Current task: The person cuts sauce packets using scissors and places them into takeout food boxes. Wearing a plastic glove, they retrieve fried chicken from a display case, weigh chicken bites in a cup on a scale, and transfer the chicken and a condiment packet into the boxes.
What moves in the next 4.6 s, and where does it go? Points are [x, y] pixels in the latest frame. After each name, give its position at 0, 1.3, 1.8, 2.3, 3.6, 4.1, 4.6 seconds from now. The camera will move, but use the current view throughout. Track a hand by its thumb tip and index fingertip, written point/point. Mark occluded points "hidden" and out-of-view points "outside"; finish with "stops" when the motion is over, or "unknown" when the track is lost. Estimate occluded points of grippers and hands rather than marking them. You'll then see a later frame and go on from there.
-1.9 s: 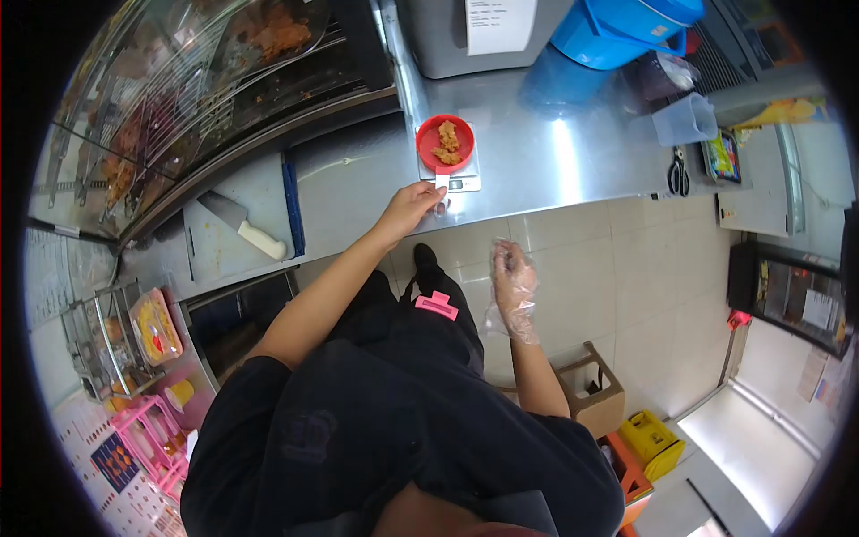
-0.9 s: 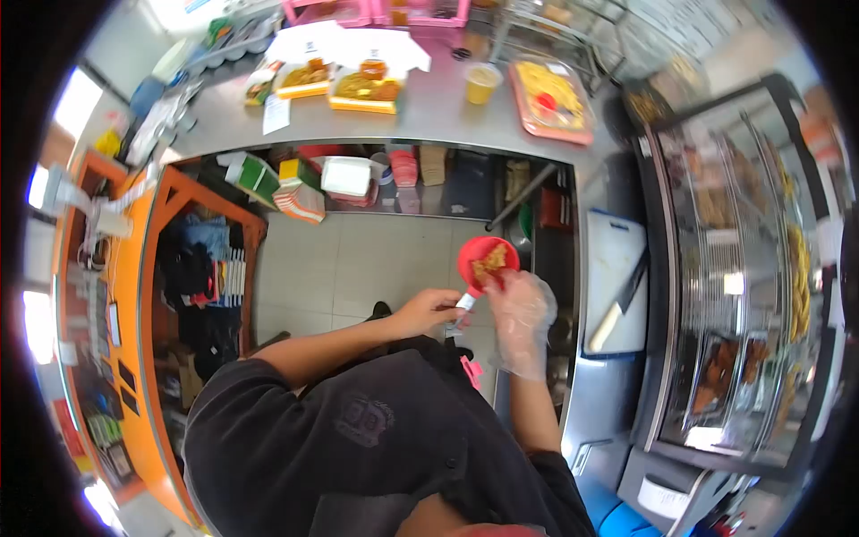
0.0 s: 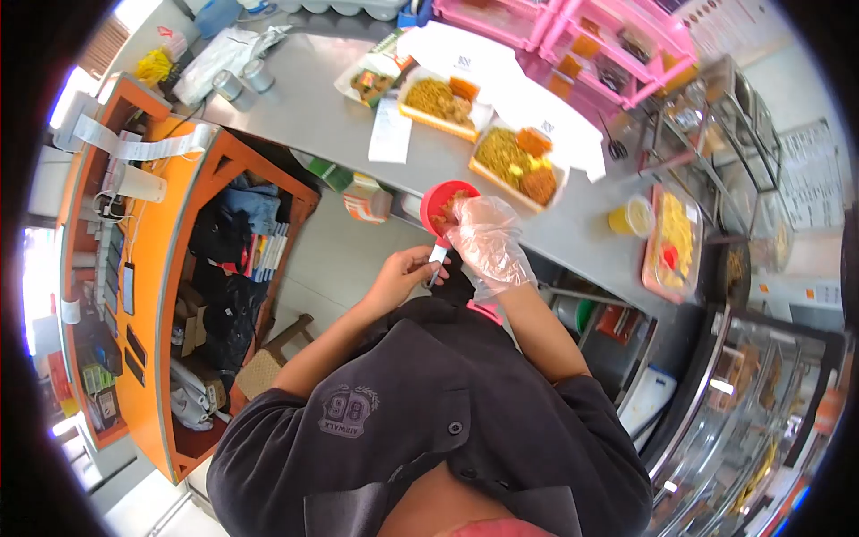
red measuring cup with white handle: [450, 211] [456, 65] [459, 65] [440, 68] outside stops
fried chicken bites: [450, 211] [466, 113] stops
left hand: [438, 263]/[445, 261] [421, 100]/[430, 92] [419, 99]/[432, 85] [405, 105]/[418, 107] outside/[545, 533] [595, 493]/[595, 490] [679, 371]/[673, 367]
right hand: [454, 229]/[463, 221] [478, 115]/[481, 114] [477, 123]/[485, 121] [516, 91]/[494, 94] [446, 518]/[466, 509] outside/[612, 523] [699, 421]/[701, 385]

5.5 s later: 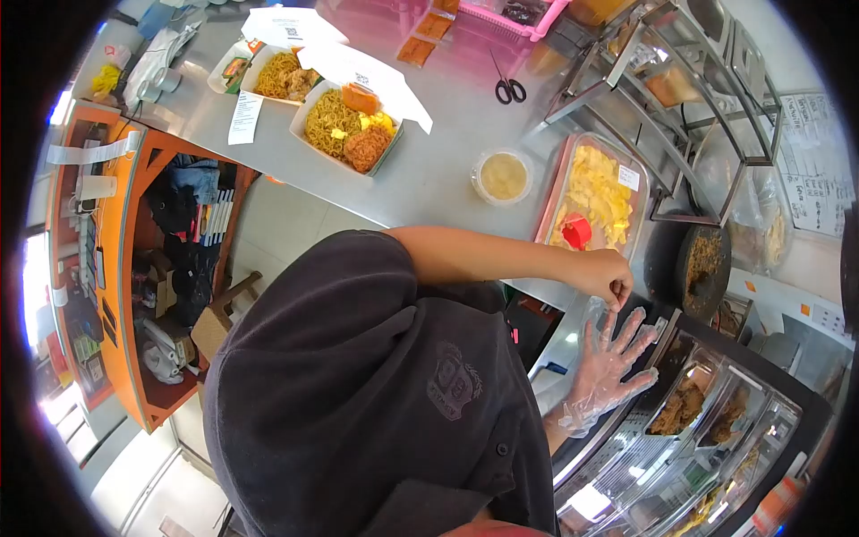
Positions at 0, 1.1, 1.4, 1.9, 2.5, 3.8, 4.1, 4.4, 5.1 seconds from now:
left hand: [613, 313]/[616, 305] [677, 300]/[681, 295] [682, 323]/[687, 313] [689, 307]/[694, 301] [704, 259]/[705, 252] [698, 282]/[698, 273] [692, 285]/[691, 275] [733, 269]/[715, 263] [710, 274]/[716, 264]

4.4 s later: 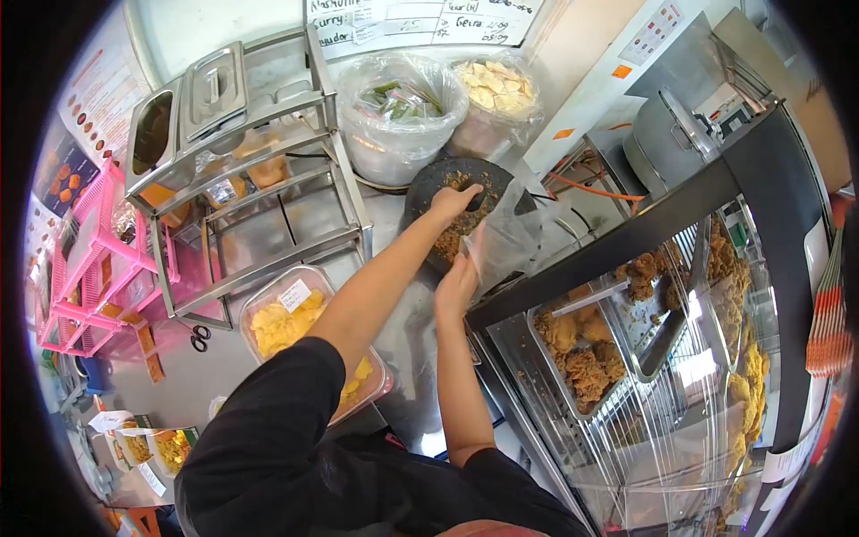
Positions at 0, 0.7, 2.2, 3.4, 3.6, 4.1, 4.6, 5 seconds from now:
green condiment packet: hidden hidden [211, 454] [129, 418] stops
left hand: [482, 189]/[467, 208] [462, 232]/[462, 213] [200, 497]/[190, 481] [154, 523]/[151, 517] [146, 517]/[142, 510] [150, 513]/[150, 508] [215, 535]/[216, 535] outside/[223, 534]
right hand: [458, 253]/[468, 234] [411, 122]/[421, 136] [180, 472]/[162, 457] [121, 430]/[117, 426] [125, 427]/[121, 424] [124, 429]/[124, 428] [198, 519]/[198, 511] [250, 497]/[262, 501]

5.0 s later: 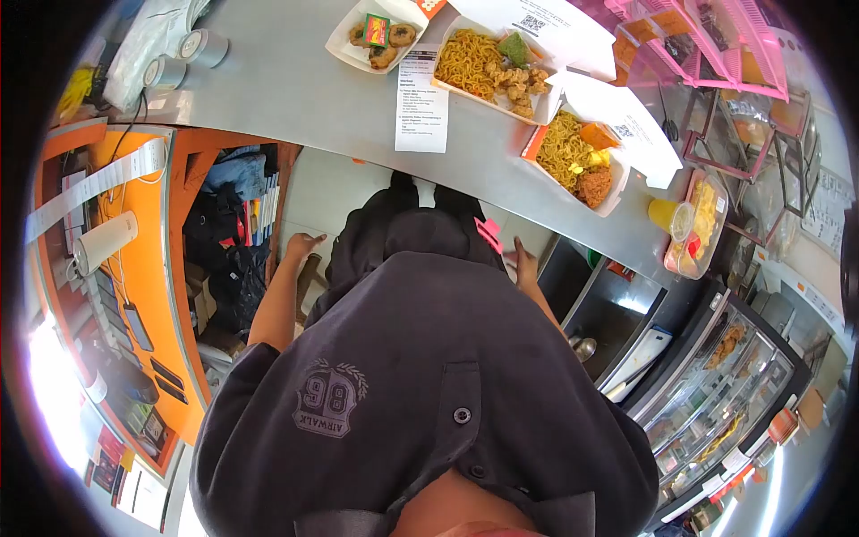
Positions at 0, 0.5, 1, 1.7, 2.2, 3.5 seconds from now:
left hand: [324, 242]/[314, 233] [350, 235]/[366, 249] [342, 259]/[351, 273] [349, 257]/[356, 267] [352, 234]/[362, 238] [353, 254]/[362, 263]
right hand: [514, 240]/[505, 248] [507, 291]/[492, 293] [501, 285]/[484, 284] [490, 276]/[476, 276] [495, 252]/[478, 251] [428, 137]/[423, 107]

